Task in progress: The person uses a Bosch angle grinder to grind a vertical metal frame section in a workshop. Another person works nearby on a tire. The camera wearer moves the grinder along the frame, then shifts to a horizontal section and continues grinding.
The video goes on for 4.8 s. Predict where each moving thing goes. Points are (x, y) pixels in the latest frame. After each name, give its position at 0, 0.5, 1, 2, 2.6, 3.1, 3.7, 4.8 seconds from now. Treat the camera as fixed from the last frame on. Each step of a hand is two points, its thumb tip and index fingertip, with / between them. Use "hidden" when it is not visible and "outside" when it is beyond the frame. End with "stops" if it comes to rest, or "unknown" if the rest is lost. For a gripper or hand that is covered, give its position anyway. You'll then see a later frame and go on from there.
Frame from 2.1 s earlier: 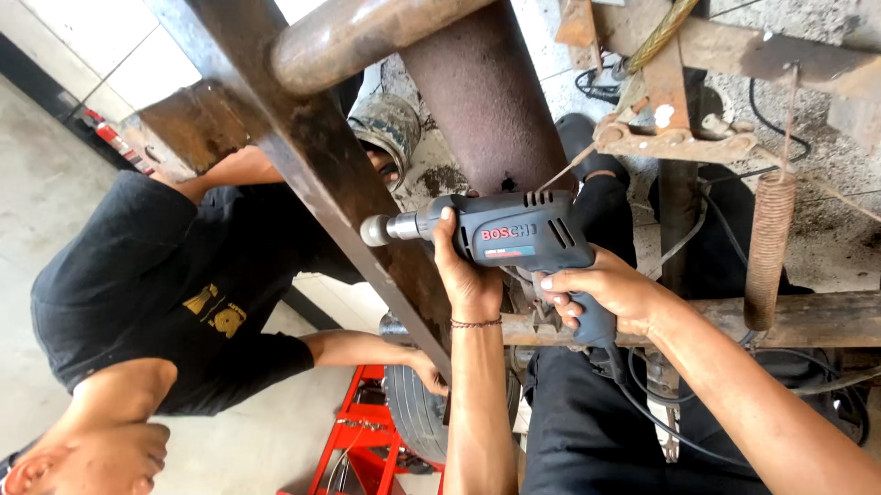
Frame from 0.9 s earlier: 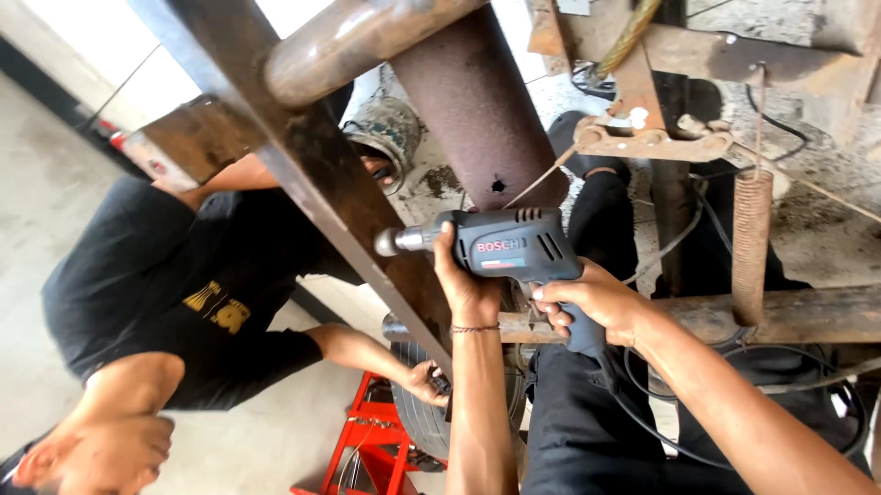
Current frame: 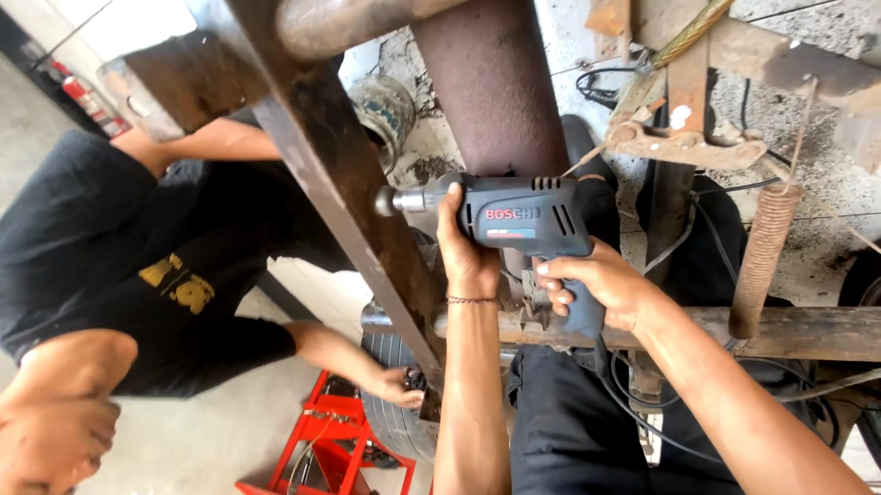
blue-grey Bosch power drill with grinding bit: (515, 220) (519, 241) (505, 191) (489, 215) (501, 239) (499, 305) (490, 332) (483, 319)
left hand: (452, 190)/(472, 183) (458, 216)/(480, 203) (440, 150)/(465, 142) (428, 171)/(469, 159) (443, 201)/(476, 186) (445, 276)/(476, 252) (439, 303)/(469, 276) (427, 287)/(461, 256)
right hand: (541, 270)/(538, 266) (547, 294)/(546, 287) (520, 251)/(520, 250) (506, 279)/(507, 277) (521, 305)/(520, 304) (519, 371)/(523, 368) (509, 400)/(516, 403) (499, 392)/(501, 386)

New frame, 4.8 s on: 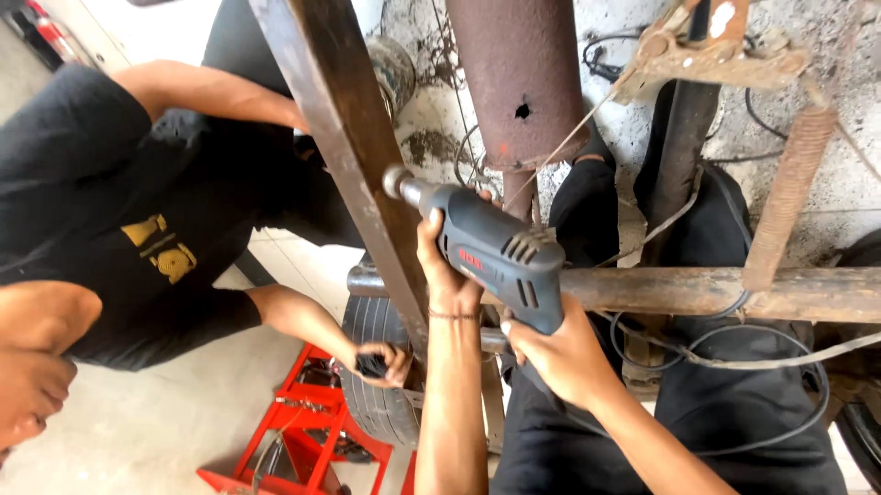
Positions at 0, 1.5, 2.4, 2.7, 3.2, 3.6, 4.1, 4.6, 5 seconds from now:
blue-grey Bosch power drill with grinding bit: (490, 252) (477, 279) (464, 294) (465, 317) (462, 310) (457, 279) (469, 301) (461, 303) (455, 269)
left hand: (432, 215)/(468, 191) (411, 243)/(456, 216) (403, 264)/(448, 232) (413, 289)/(455, 261) (406, 282)/(453, 251) (394, 248)/(444, 214) (416, 273)/(460, 245) (411, 272)/(455, 246) (392, 236)/(445, 204)
right hand: (505, 328)/(507, 323) (499, 365)/(499, 364) (494, 383)/(495, 379) (495, 400)/(500, 397) (491, 396)/(494, 389) (486, 370)/(489, 355) (489, 385)/(494, 376) (484, 388)/(487, 381) (476, 357)/(481, 357)

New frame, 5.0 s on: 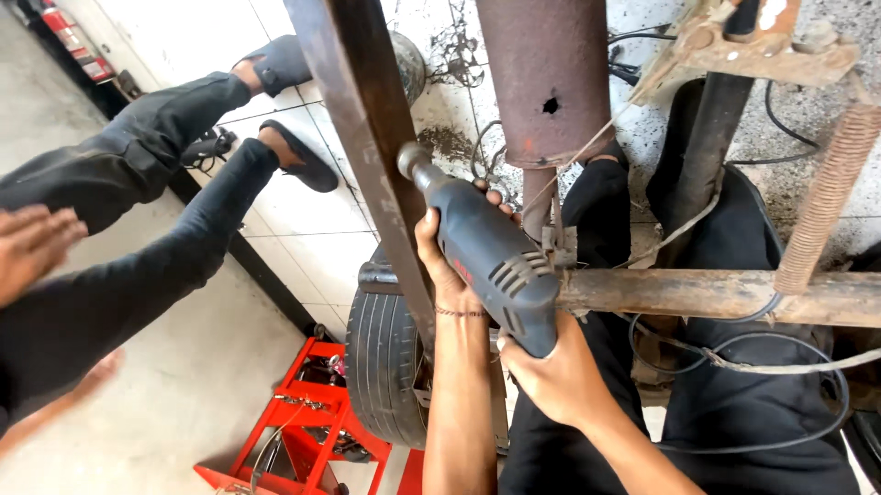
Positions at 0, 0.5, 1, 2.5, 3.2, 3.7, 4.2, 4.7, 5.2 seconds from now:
blue-grey Bosch power drill with grinding bit: (487, 252) (485, 286) (483, 314) (482, 304) (502, 342) (499, 303) (510, 335) (507, 360) (496, 340)
left hand: (426, 213)/(480, 185) (432, 255)/(480, 229) (431, 285)/(474, 258) (420, 268)/(473, 237) (440, 309)/(483, 282) (433, 269)/(480, 240) (448, 301)/(494, 275) (452, 331)/(492, 309) (433, 311)/(477, 283)
right hand: (504, 343)/(508, 344) (504, 376)/(507, 372) (502, 401)/(507, 394) (495, 394)/(500, 388) (520, 437)/(523, 421) (515, 393)/(524, 389) (525, 423)/(532, 418) (529, 447)/(535, 445) (516, 425)/(525, 427)

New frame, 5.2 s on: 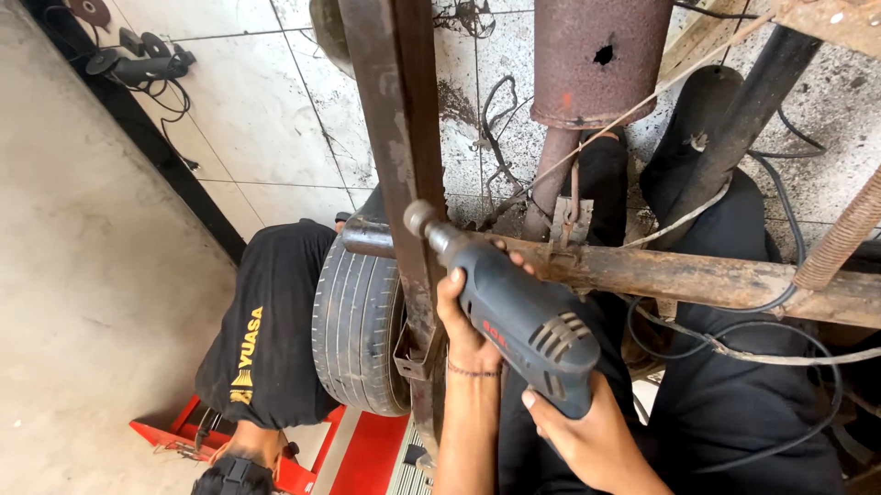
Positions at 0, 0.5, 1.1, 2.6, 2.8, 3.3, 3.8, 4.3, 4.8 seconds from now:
blue-grey Bosch power drill with grinding bit: (515, 309) (513, 307) (516, 301) (517, 291) (517, 284) (528, 265) (521, 296) (512, 266) (505, 266)
left hand: (454, 273)/(499, 248) (460, 272)/(504, 253) (461, 264)/(506, 242) (457, 251)/(507, 227) (456, 244)/(507, 220) (465, 221)/(518, 199) (473, 256)/(517, 242) (459, 221)/(509, 203) (453, 224)/(503, 207)
right hand: (528, 399)/(536, 401) (526, 401)/(536, 405) (526, 396)/(532, 402) (523, 391)/(532, 382) (522, 385)/(531, 379) (528, 369)/(532, 361) (523, 390)/(527, 388) (515, 358)/(526, 366) (515, 355)/(520, 348)

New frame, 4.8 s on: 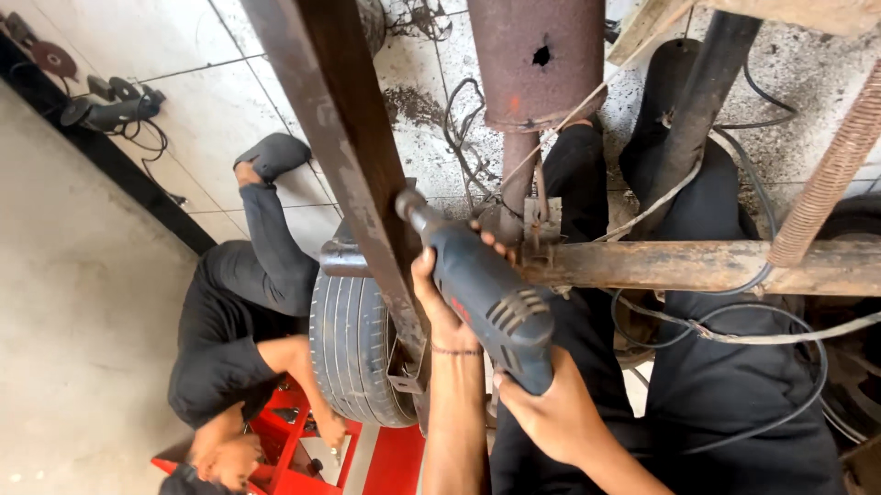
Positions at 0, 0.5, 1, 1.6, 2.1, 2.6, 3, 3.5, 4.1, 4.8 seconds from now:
blue-grey Bosch power drill with grinding bit: (480, 287) (484, 299) (489, 303) (550, 249) (555, 217) (565, 221) (574, 205) (573, 192) (569, 200) (564, 201)
left hand: (423, 252)/(474, 227) (433, 269)/(478, 245) (438, 275)/(482, 250) (486, 207)/(499, 210) (500, 172)/(502, 177) (499, 178)/(521, 181) (505, 162)/(514, 165) (501, 152)/(512, 155) (499, 158)/(507, 161) (494, 160)/(502, 168)
right hand: (499, 377)/(504, 368) (500, 392)/(503, 388) (506, 399)/(513, 401) (585, 311)/(573, 308) (586, 275)/(576, 275) (595, 281)/(584, 280) (607, 263)/(594, 262) (610, 251)/(596, 252) (607, 261)/(593, 260) (602, 261)/(589, 262)

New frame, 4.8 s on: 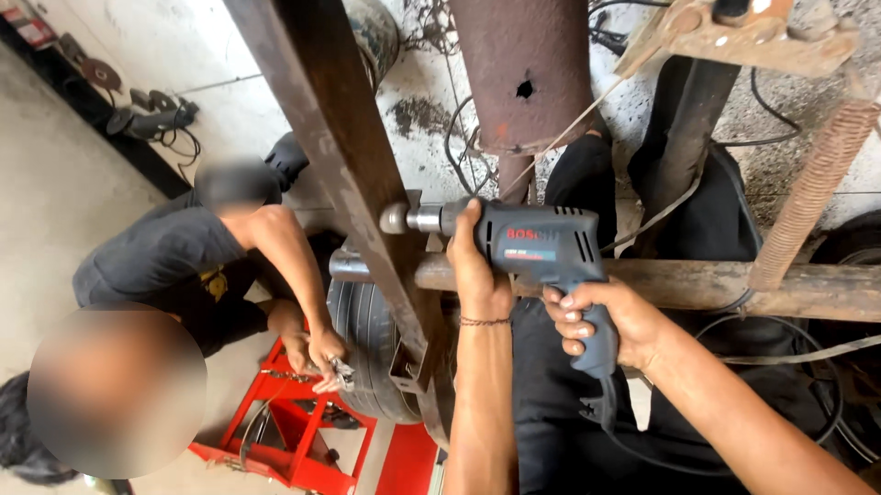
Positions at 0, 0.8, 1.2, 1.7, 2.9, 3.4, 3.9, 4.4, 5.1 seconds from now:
blue-grey Bosch power drill with grinding bit: (535, 243) (537, 156) (531, 220) (531, 214) (512, 326) (494, 331) (486, 334) (487, 333) (496, 320)
left hand: (470, 206)/(480, 210) (462, 103)/(471, 105) (466, 183)/(479, 182) (463, 171)/(478, 171) (460, 286)/(488, 278) (441, 296)/(483, 283) (433, 299)/(479, 284) (432, 301)/(475, 285) (439, 283)/(475, 266)
right hand: (570, 302)/(560, 301) (567, 226)/(557, 225) (565, 281)/(558, 279) (553, 276)/(544, 272) (531, 385)/(525, 384) (501, 414)/(504, 411) (496, 418)/(500, 419) (498, 420)/(499, 415) (500, 407)/(503, 397)

